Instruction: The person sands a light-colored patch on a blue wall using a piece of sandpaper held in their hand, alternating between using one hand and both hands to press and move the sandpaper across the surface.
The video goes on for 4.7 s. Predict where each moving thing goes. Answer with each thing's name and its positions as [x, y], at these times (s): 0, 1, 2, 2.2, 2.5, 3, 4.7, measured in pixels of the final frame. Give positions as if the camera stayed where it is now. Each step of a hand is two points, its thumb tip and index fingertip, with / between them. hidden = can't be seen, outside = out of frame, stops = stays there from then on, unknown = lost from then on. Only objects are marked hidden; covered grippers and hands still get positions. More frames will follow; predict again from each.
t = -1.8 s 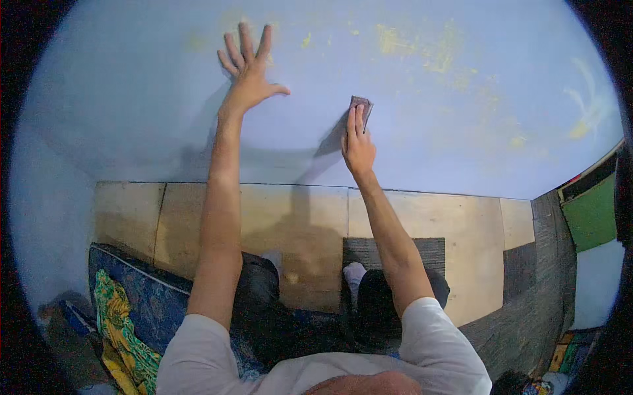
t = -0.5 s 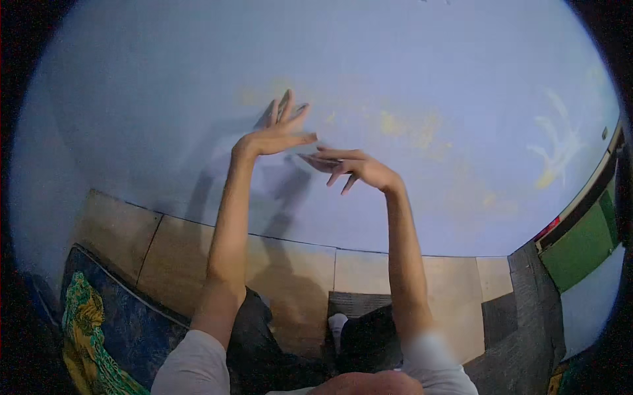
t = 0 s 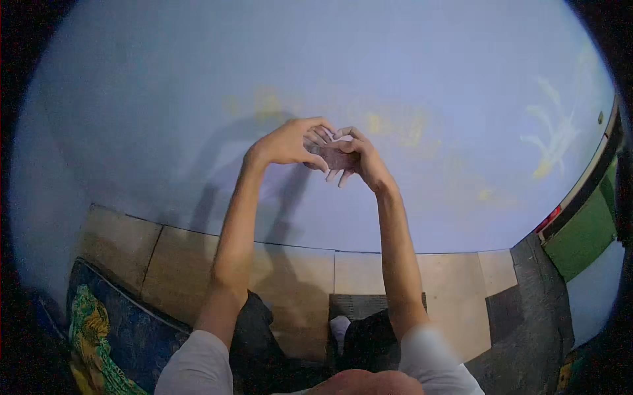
folded maroon sandpaper: [332, 154] [296, 92] [306, 124] [323, 133] [326, 129] [335, 133] [342, 130]
left hand: [326, 165]/[336, 133] [295, 116]/[297, 88] [309, 145]/[307, 116] [306, 149]/[317, 127] [321, 153]/[326, 122] [325, 128]/[328, 110] [335, 118]/[341, 115]
right hand: [346, 144]/[336, 138] [366, 136]/[381, 114] [358, 156]/[375, 134] [357, 141]/[361, 128] [331, 122]/[340, 106] [346, 127]/[350, 103] [347, 124]/[351, 121]

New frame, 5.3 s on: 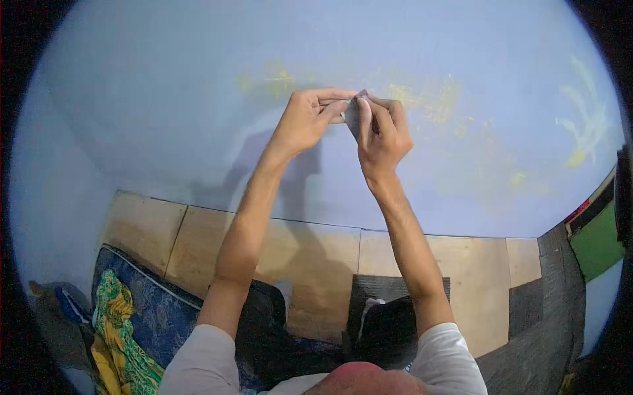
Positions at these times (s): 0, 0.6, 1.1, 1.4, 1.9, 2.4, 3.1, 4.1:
folded maroon sandpaper: [357, 113] [357, 102] [344, 92] [339, 90] [340, 91] [322, 74] [344, 79] [357, 82]
left hand: [347, 100]/[357, 94] [343, 96]/[352, 91] [326, 85]/[325, 77] [313, 72]/[308, 64] [325, 71]/[322, 63] [294, 70]/[297, 69] [312, 75]/[317, 74] [327, 79]/[332, 80]
right hand: [361, 102]/[366, 100] [352, 113]/[356, 96] [340, 121]/[335, 84] [348, 112]/[353, 93] [355, 105]/[352, 102] [353, 100]/[368, 83] [372, 92]/[379, 81] [392, 96]/[404, 88]

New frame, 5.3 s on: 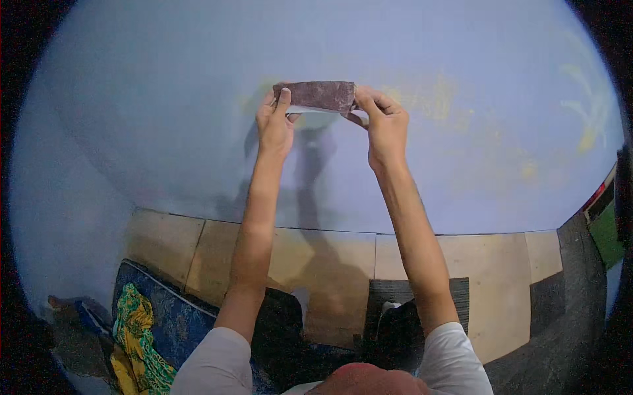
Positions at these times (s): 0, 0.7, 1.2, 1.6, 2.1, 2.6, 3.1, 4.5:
folded maroon sandpaper: [315, 97] [312, 99] [307, 96] [344, 109] [339, 111] [325, 109] [371, 69] [343, 134]
left hand: [286, 89]/[290, 84] [283, 86]/[283, 81] [280, 85]/[278, 80] [326, 124]/[326, 113] [338, 104]/[337, 103] [307, 89]/[306, 84] [296, 93]/[279, 71] [310, 123]/[285, 97]
right hand: [360, 91]/[352, 90] [353, 108]/[352, 102] [346, 108]/[351, 102] [369, 98]/[394, 83] [347, 101]/[362, 76] [341, 121]/[331, 100] [390, 105]/[373, 73] [352, 158]/[345, 138]

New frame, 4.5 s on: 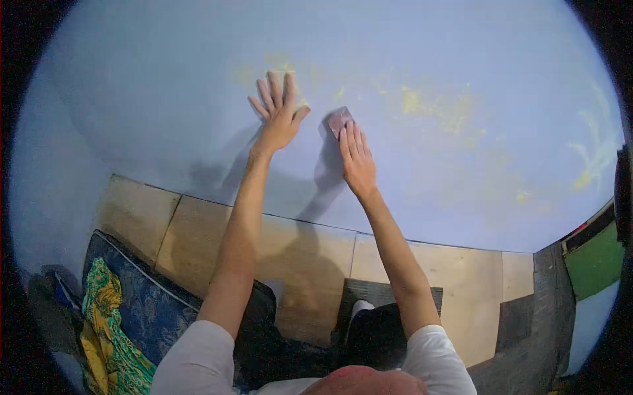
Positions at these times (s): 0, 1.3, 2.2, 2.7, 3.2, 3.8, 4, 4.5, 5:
folded maroon sandpaper: [343, 126] [353, 183] [350, 112] [365, 108] [373, 107] [381, 112] [377, 107] [388, 103] [376, 76]
left hand: [309, 109]/[288, 75] [312, 108]/[291, 73] [349, 103]/[343, 101] [363, 99]/[346, 75] [346, 101]/[349, 82] [358, 117]/[369, 82] [348, 94]/[346, 77] [363, 88]/[374, 91] [365, 80]/[355, 87]
right hand: [347, 154]/[344, 131] [368, 190]/[353, 174] [357, 117]/[354, 123] [375, 118]/[377, 113] [401, 116]/[409, 91] [406, 118]/[399, 98] [394, 118]/[391, 93] [403, 116]/[403, 89] [403, 101]/[400, 94]

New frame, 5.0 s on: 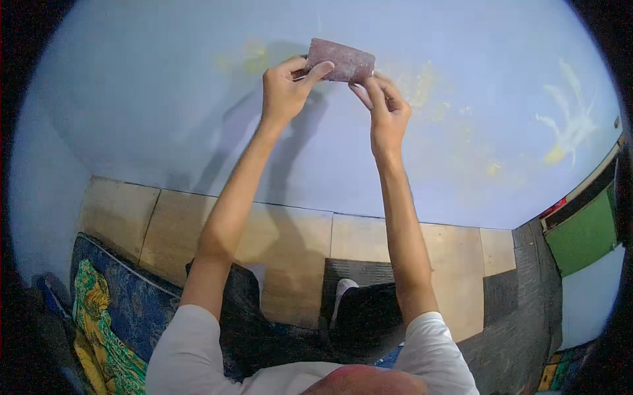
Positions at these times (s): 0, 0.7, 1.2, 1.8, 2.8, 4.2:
folded maroon sandpaper: [340, 62] [339, 60] [342, 63] [340, 65] [338, 65] [330, 74]
left hand: [331, 66]/[322, 73] [330, 66]/[316, 69] [330, 66]/[317, 73] [333, 69]/[303, 84] [327, 67]/[298, 91] [336, 74]/[330, 70]
right hand: [365, 84]/[363, 77] [359, 83]/[360, 84] [364, 79]/[361, 80] [361, 83]/[361, 92] [362, 80]/[363, 85] [361, 77]/[362, 77]

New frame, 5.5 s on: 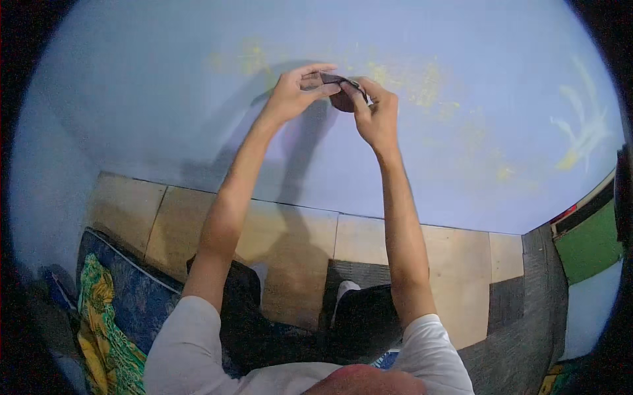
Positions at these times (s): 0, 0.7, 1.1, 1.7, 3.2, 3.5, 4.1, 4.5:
folded maroon sandpaper: [344, 93] [341, 95] [335, 98] [316, 98] [348, 122] [363, 123] [366, 134] [364, 128]
left hand: [338, 89]/[338, 82] [320, 83]/[334, 71] [297, 60]/[303, 62] [313, 95]/[325, 88] [295, 99]/[265, 55] [300, 100]/[269, 54] [302, 97]/[272, 52] [304, 100]/[276, 56]
right hand: [352, 86]/[350, 86] [355, 97]/[342, 78] [346, 99]/[339, 84] [322, 121]/[312, 107] [347, 136]/[339, 115] [353, 134]/[349, 113] [361, 146]/[356, 126] [361, 142]/[354, 122]

